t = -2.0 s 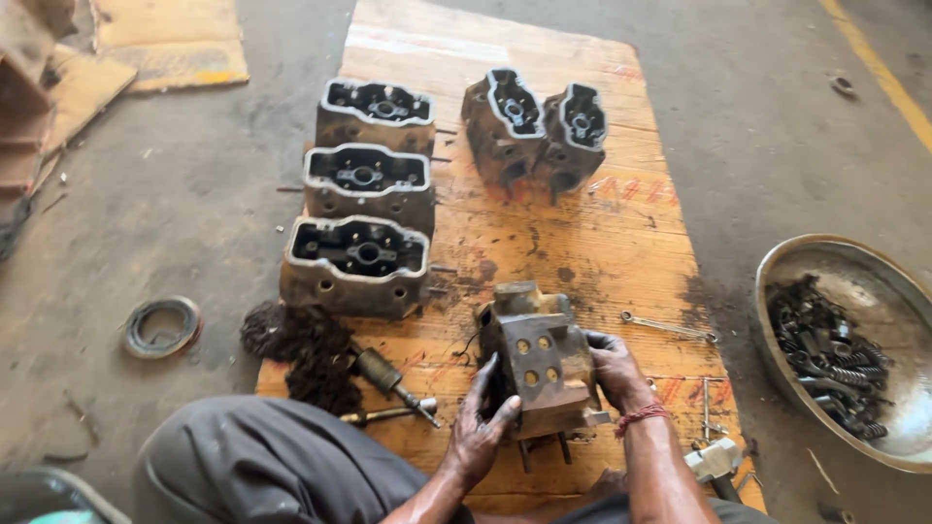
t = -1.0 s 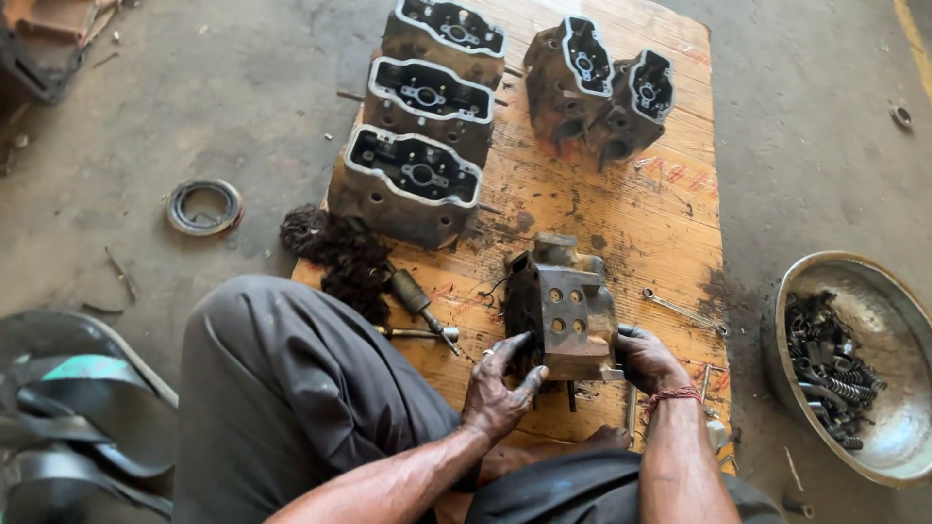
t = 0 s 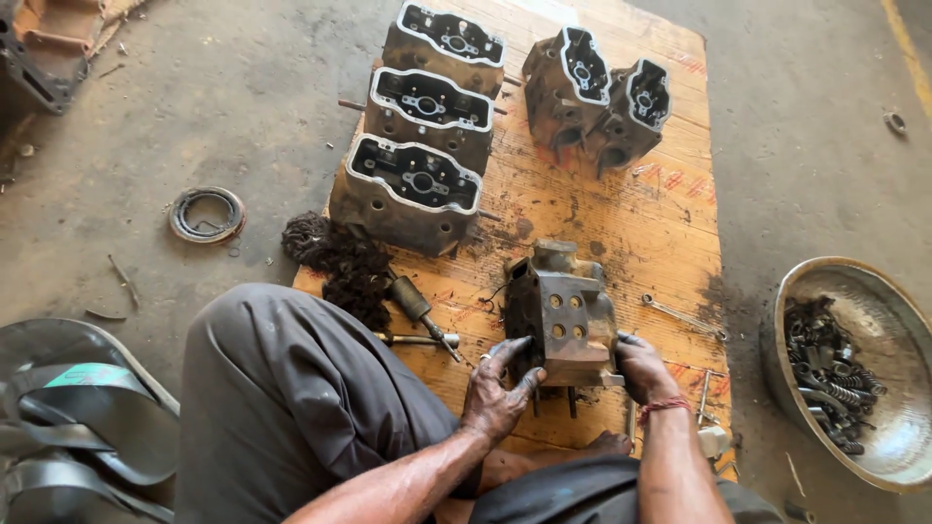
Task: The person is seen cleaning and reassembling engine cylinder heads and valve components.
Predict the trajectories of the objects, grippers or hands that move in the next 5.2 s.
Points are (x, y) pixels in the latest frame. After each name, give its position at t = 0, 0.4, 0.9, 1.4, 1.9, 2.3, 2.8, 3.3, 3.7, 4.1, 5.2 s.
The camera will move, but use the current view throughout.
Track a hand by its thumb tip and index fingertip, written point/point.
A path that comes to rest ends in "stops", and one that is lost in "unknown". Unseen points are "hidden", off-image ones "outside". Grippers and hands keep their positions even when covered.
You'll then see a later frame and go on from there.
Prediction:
rusty cylinder head: (561, 316) (560, 316) (565, 318) (569, 304) (586, 298) (596, 306) (597, 302) (592, 301) (589, 301) (596, 304) (584, 297)
left hand: (542, 372)/(529, 340) (543, 372)/(531, 341) (553, 369)/(540, 336) (552, 362)/(540, 332) (552, 362)/(544, 332) (580, 334)/(580, 286) (594, 318)/(588, 285) (584, 314)/(581, 286) (572, 306)/(568, 279) (587, 310)/(594, 278) (567, 309)/(582, 293)
right hand: (610, 344)/(603, 342) (595, 353)/(586, 345) (606, 359)/(594, 357) (627, 312)/(619, 312) (615, 321)/(597, 289) (646, 297)/(657, 272) (647, 285)/(654, 279) (642, 284)/(651, 283) (641, 284)/(654, 286) (640, 284)/(654, 287) (629, 280)/(646, 283)

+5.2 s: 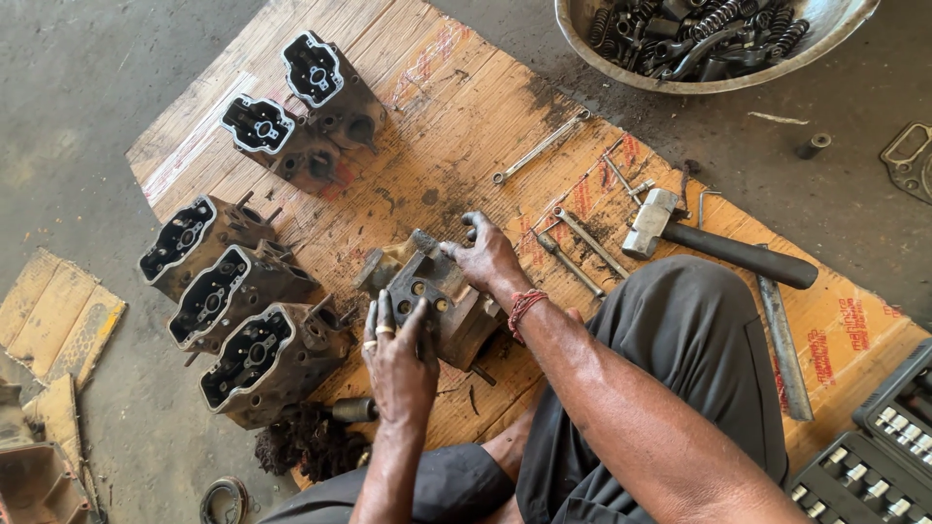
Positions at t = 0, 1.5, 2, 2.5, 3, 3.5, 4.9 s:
rusty cylinder head: (431, 298) (431, 298) (422, 323) (416, 335) (468, 304) (475, 287) (377, 234)
left hand: (426, 326)/(423, 303) (406, 346)/(376, 330) (469, 375)/(380, 362) (465, 393)/(374, 368) (411, 374)/(372, 349) (520, 340)/(468, 299) (301, 208)/(296, 186)
right hand: (440, 247)/(468, 217) (429, 249)/(444, 217) (339, 302)/(355, 291) (338, 331)/(358, 307) (461, 243)/(479, 214) (516, 276)/(508, 233) (410, 230)/(395, 184)

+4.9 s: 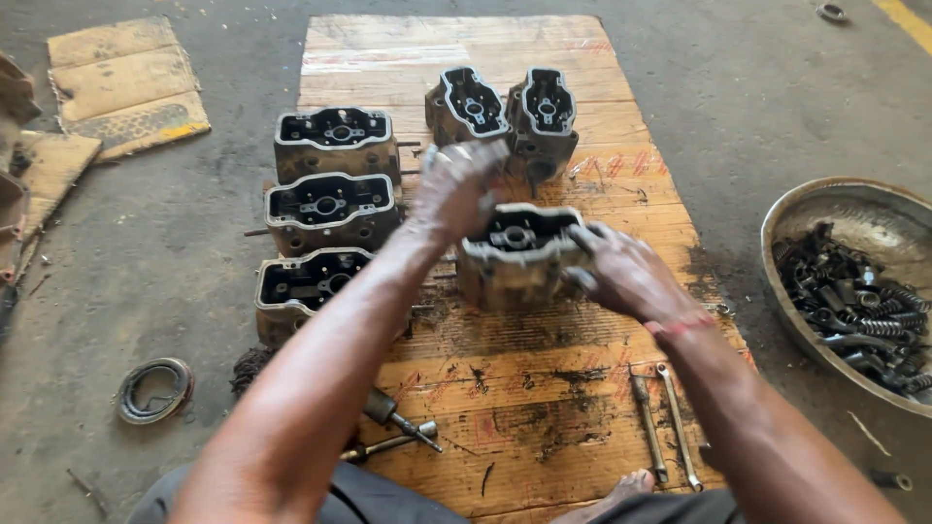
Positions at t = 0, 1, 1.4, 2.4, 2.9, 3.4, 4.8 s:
slide hammer puller: (380, 406) (380, 406) (394, 401) (415, 381) (426, 371) (469, 370) (467, 435)
short cylindrical metal adapter: (888, 479) (888, 479) (888, 479) (888, 479) hidden hidden (576, 403)
dark oily rag: (252, 371) (294, 376) hidden hidden (402, 435) stops
left hand: (487, 190)/(496, 169) (369, 427)/(354, 344) (384, 411)/(369, 397) unknown
right hand: (568, 281)/(576, 231) (626, 425)/(619, 384) (616, 425)/(613, 389) (719, 352)/(703, 326) (894, 361)/(876, 360) outside (574, 420)/(567, 396)

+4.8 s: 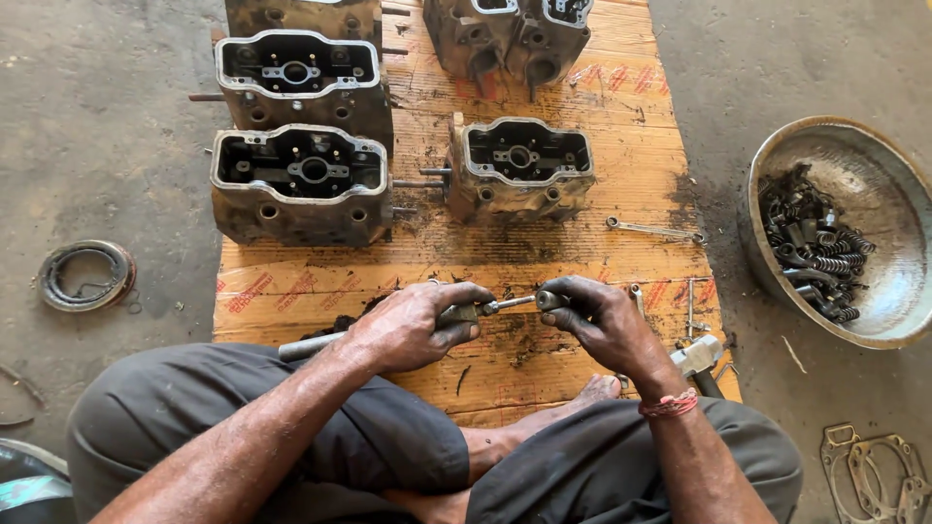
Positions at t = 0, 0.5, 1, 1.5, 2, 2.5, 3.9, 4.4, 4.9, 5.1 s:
short cylindrical metal adapter: (550, 300) (543, 307) (542, 308) (541, 310) (543, 316) (541, 310) (540, 310) (534, 313) stops
left hand: (479, 335)/(487, 297) (477, 339)/(487, 305) (474, 341)/(487, 306) (470, 341)/(485, 305) (464, 340)/(485, 307) (465, 340)/(484, 302) (486, 339)/(468, 316) (485, 330)/(452, 328) (481, 335)/(449, 312) (478, 332)/(447, 312)
right hand: (549, 314)/(544, 292) (538, 321)/(534, 296) (541, 323)/(533, 297) (536, 323)/(531, 304) (533, 320)/(533, 314) (538, 323)/(539, 299) (537, 326)/(533, 299) (535, 327)/(526, 302) (533, 316)/(528, 319) (527, 330)/(533, 302)

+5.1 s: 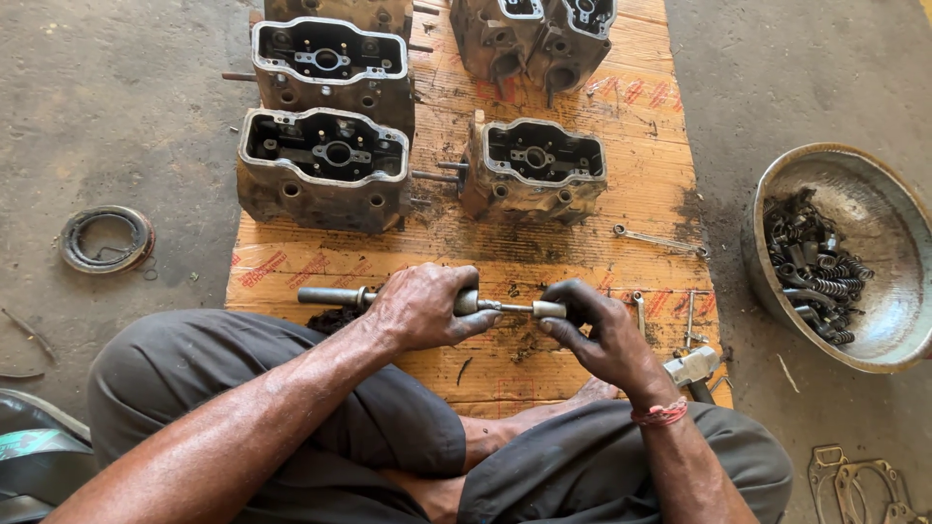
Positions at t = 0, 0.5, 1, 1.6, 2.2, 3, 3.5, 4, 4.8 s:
slide hammer puller: (456, 303) (457, 304) (459, 307) (455, 307) (448, 299) (461, 302) (460, 305) (483, 289) (434, 262)
short cylindrical metal adapter: (549, 310) (544, 317) (547, 325) (514, 326) (501, 314) (513, 314) (511, 317) (518, 301) (503, 268)
left hand: (491, 324)/(461, 302) (491, 327)/(462, 302) (490, 330)/(465, 303) (482, 330)/(470, 299) (470, 319)/(461, 292) (489, 323)/(472, 299) (487, 325)/(472, 296) (468, 286)/(468, 247) (420, 311)/(432, 288)
right hand: (541, 325)/(548, 298) (539, 322)/(551, 314) (531, 338)/(545, 316) (533, 332)/(550, 313) (530, 334)/(549, 310) (532, 338)/(554, 319) (535, 336)/(552, 315) (564, 308)/(580, 299) (687, 284)/(674, 298)

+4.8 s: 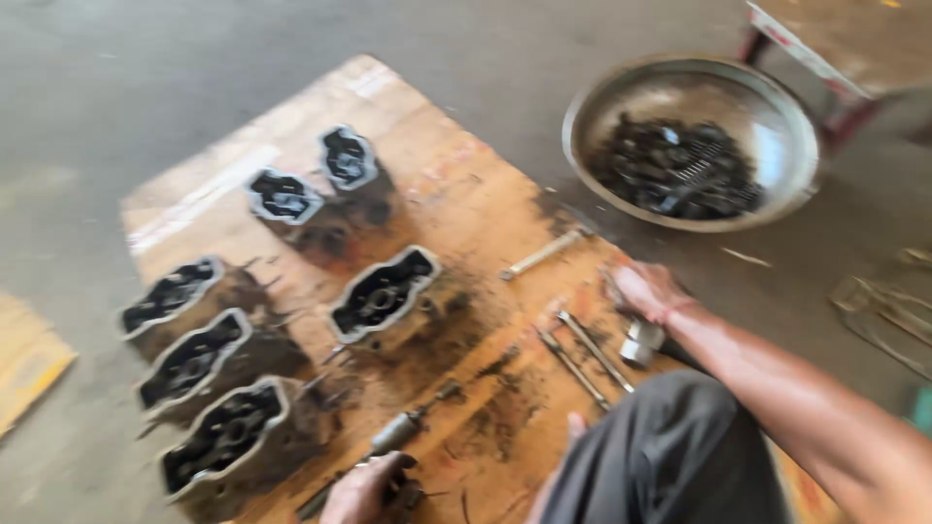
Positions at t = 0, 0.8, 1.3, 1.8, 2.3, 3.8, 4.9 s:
thin T-handle socket wrench: (619, 295) (487, 406) (446, 435) (441, 451) (435, 439) (452, 433) (441, 453)
left hand: (411, 489)/(409, 460) (441, 483)/(443, 461) (452, 481)/(451, 472) (468, 480)/(460, 479) (462, 473)/(460, 474) (447, 469)/(448, 461) (430, 459)/(442, 473)
right hand: (601, 278)/(606, 293) (510, 414)/(504, 392) (474, 449)/(469, 443) (462, 463)/(467, 463) (451, 450)/(449, 457) (465, 459)/(462, 456) (446, 482)/(440, 477)

